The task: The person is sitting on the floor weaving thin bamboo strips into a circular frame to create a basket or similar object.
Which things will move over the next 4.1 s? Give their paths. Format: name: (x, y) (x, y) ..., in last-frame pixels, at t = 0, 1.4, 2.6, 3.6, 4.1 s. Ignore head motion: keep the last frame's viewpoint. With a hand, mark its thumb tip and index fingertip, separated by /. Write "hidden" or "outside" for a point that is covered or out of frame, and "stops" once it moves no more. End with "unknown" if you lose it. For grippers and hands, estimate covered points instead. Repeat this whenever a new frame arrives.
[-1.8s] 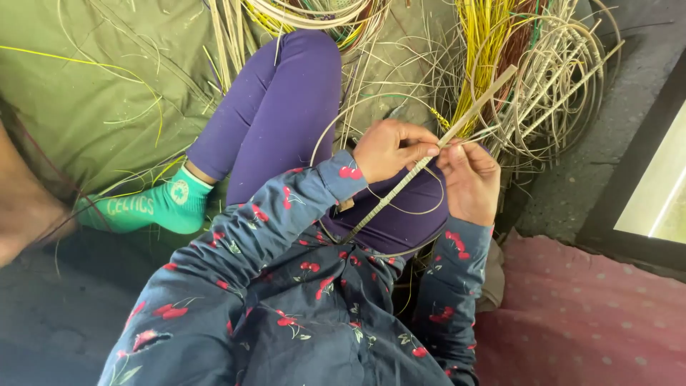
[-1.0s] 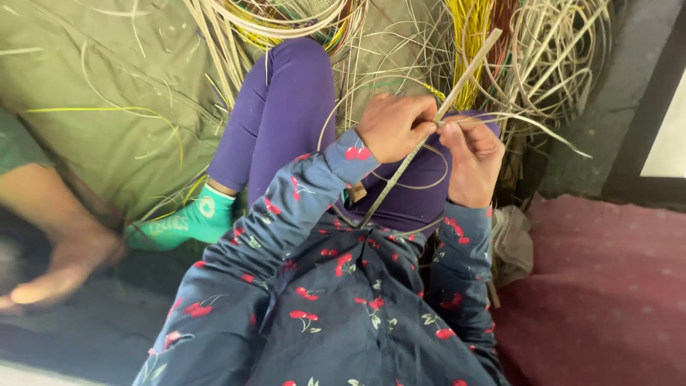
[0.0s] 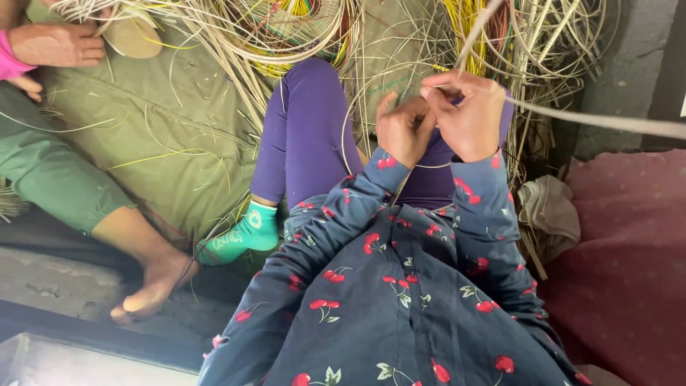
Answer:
bamboo hoop frame with wrapped stick: (413, 161) (446, 165) (444, 162) (429, 152) (426, 149)
thin pale bamboo strip: (563, 114) (560, 118) (529, 84) (452, 65) (463, 101)
left hand: (433, 110)/(428, 119) (460, 117)/(455, 111) (461, 112)/(463, 108) (457, 111)/(455, 115) (452, 109)/(451, 98)
right hand: (427, 94)/(425, 82) (468, 94)/(464, 89) (482, 118)/(478, 110) (466, 102)/(461, 87) (470, 103)/(470, 99)

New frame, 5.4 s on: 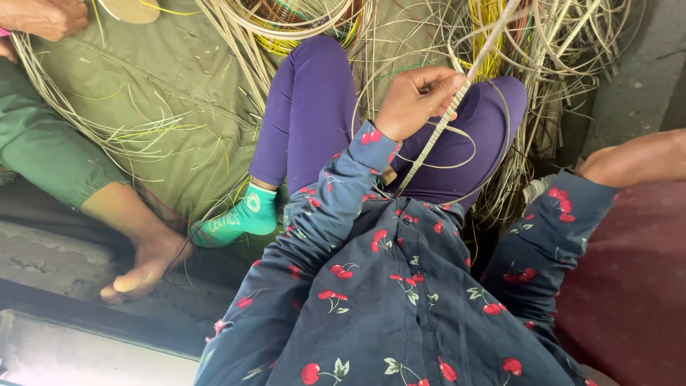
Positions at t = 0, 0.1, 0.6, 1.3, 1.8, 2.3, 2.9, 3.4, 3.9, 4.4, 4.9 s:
bamboo hoop frame with wrapped stick: (437, 132) (438, 132) (437, 133) (441, 131) (430, 115) (345, 80) (328, 88) (323, 104) (370, 128) (350, 146) (348, 142)
thin pale bamboo strip: (452, 54) (440, 38) (463, 40) (497, 96) (492, 63) outside (236, 41) (253, 19) (380, 38) outside outside
left hand: (458, 85)/(462, 85) (457, 83)/(461, 88) (456, 91)/(458, 99) (471, 96)/(473, 91) (455, 67)/(452, 60) (277, 3)/(277, 8) (233, 73)/(233, 75) (237, 57)/(241, 65) (357, 56)/(356, 53) (350, 53)/(353, 47) (330, 42)/(335, 45)
right hand: outside/(685, 144) outside/(677, 88) (474, 87)/(478, 81) (515, 84)/(508, 73) (499, 70)/(492, 57) (467, 42)/(460, 27) (446, 90)/(428, 104) (412, 160)/(412, 145) (395, 53)/(386, 33) (369, 49)/(355, 28) (362, 38)/(356, 27)

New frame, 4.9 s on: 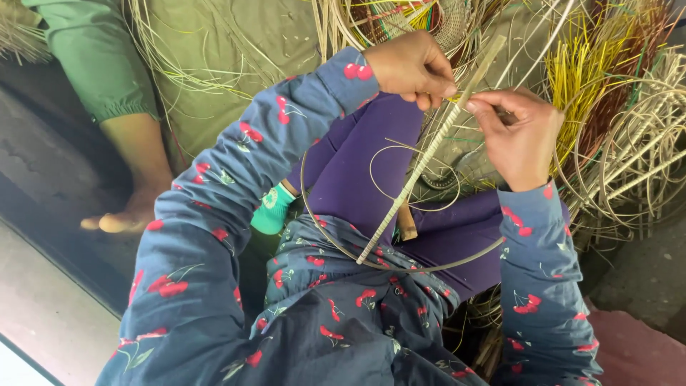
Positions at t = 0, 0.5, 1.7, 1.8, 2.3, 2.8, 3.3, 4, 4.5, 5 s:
bamboo hoop frame with wrapped stick: (415, 175) (410, 180) (412, 176) (413, 174) (418, 183) (450, 208) (427, 184) (419, 180) stops
thin pale bamboo strip: (541, 56) (547, 59) (531, 57) (536, 60) (549, 59) (502, 47) (458, 52) (372, 166) (367, 169) (394, 167)
left hand: (448, 95)/(447, 99) (439, 130)/(440, 106) (446, 127)/(443, 110) (447, 124)/(443, 107) (455, 130)/(458, 94) (481, 198)/(493, 157) (460, 133)/(467, 125) (442, 117)/(448, 117) (453, 121)/(443, 117) (451, 116)/(451, 114)
right hand: (473, 105)/(475, 96) (466, 116)/(469, 106) (474, 117)/(472, 112) (474, 120)/(471, 117) (459, 124)/(473, 129) (491, 118)/(492, 123) (442, 104)/(433, 103) (462, 125)/(464, 117) (462, 118)/(467, 115) (451, 136)/(435, 130)

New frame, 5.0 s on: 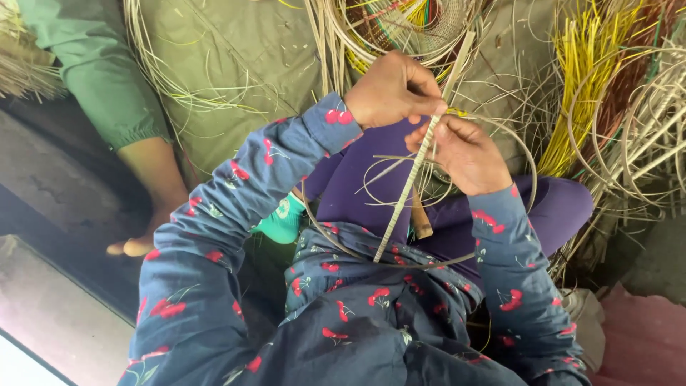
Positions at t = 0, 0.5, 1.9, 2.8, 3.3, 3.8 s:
bamboo hoop frame with wrapped stick: (411, 179) (409, 177) (425, 194) (403, 177) (422, 191) (418, 187)
thin pale bamboo strip: (388, 168) (432, 153) (456, 202) (438, 184) (454, 195) (444, 208)
left hand: (437, 111)/(437, 110) (430, 111)/(431, 105) (458, 153)/(457, 124) (421, 112)/(421, 115) (447, 138)/(447, 132) (438, 121)/(437, 117)
right hand: (441, 131)/(425, 126) (447, 138)/(440, 145) (462, 148)/(458, 149) (436, 131)/(425, 135) (455, 113)/(452, 116) (483, 109)/(479, 96)

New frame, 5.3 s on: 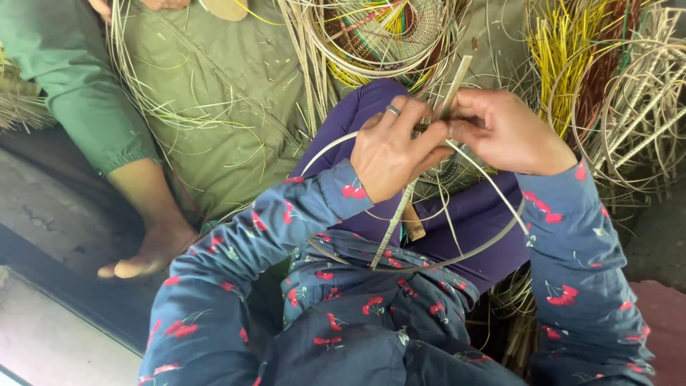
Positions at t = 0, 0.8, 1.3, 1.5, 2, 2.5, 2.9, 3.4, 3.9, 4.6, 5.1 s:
bamboo hoop frame with wrapped stick: (408, 193) (408, 181) (407, 181) (409, 179) (413, 185) (430, 206) (414, 190) (404, 183) (401, 191) (420, 195) (388, 182)
thin pale bamboo strip: (482, 174) (444, 197) (437, 191) (446, 187) (491, 175) (490, 39) (431, 80) (354, 159) (359, 180) (508, 73) (378, 142)
left hand: (442, 146)/(439, 127) (423, 112)/(425, 107) (420, 113)/(420, 107) (421, 114)/(421, 106) (428, 122)/(427, 119) (453, 158)/(454, 153) (430, 122)/(431, 121) (424, 113)/(422, 105) (418, 114)/(415, 107) (434, 134)/(435, 130) (389, 112)/(386, 107)
right hand: (453, 135)/(436, 123) (448, 141)/(445, 130) (427, 140)/(432, 133) (429, 139)/(433, 135) (452, 116)/(433, 121) (449, 127)/(440, 107) (468, 84)/(465, 61) (409, 145)/(435, 106) (392, 133)/(391, 134) (472, 116)/(459, 101) (473, 105)/(470, 101)

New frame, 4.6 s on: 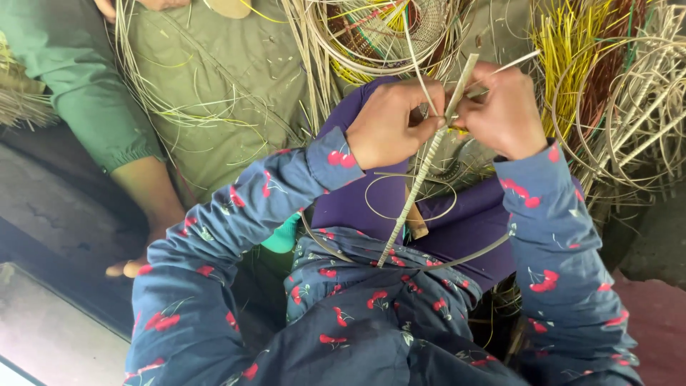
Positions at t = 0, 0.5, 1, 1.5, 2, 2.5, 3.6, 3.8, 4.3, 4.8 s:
bamboo hoop frame with wrapped stick: (418, 184) (387, 174) (390, 175) (391, 178) (407, 182) (404, 179) stops
thin pale bamboo strip: (504, 66) (377, 135) (377, 151) (436, 130) (463, 93) (467, 110) (430, 99) (410, 117) (404, 129) (392, 145)
left hand: (431, 124)/(432, 120) (388, 105)/(384, 100) (396, 106)/(393, 101) (399, 101)/(395, 96) (419, 121)/(417, 118) (412, 115)/(410, 114) (407, 113)/(406, 111) (408, 114)/(407, 109) (414, 119)/(411, 115) (413, 115)/(410, 107)
right hand: (469, 109)/(456, 94) (470, 98)/(467, 94) (386, 137)/(418, 102) (410, 117)/(406, 111) (450, 104)/(444, 107) (453, 104)/(451, 103) (434, 104)/(430, 82) (428, 124)/(427, 104) (419, 127)/(431, 122) (403, 139)/(420, 120)

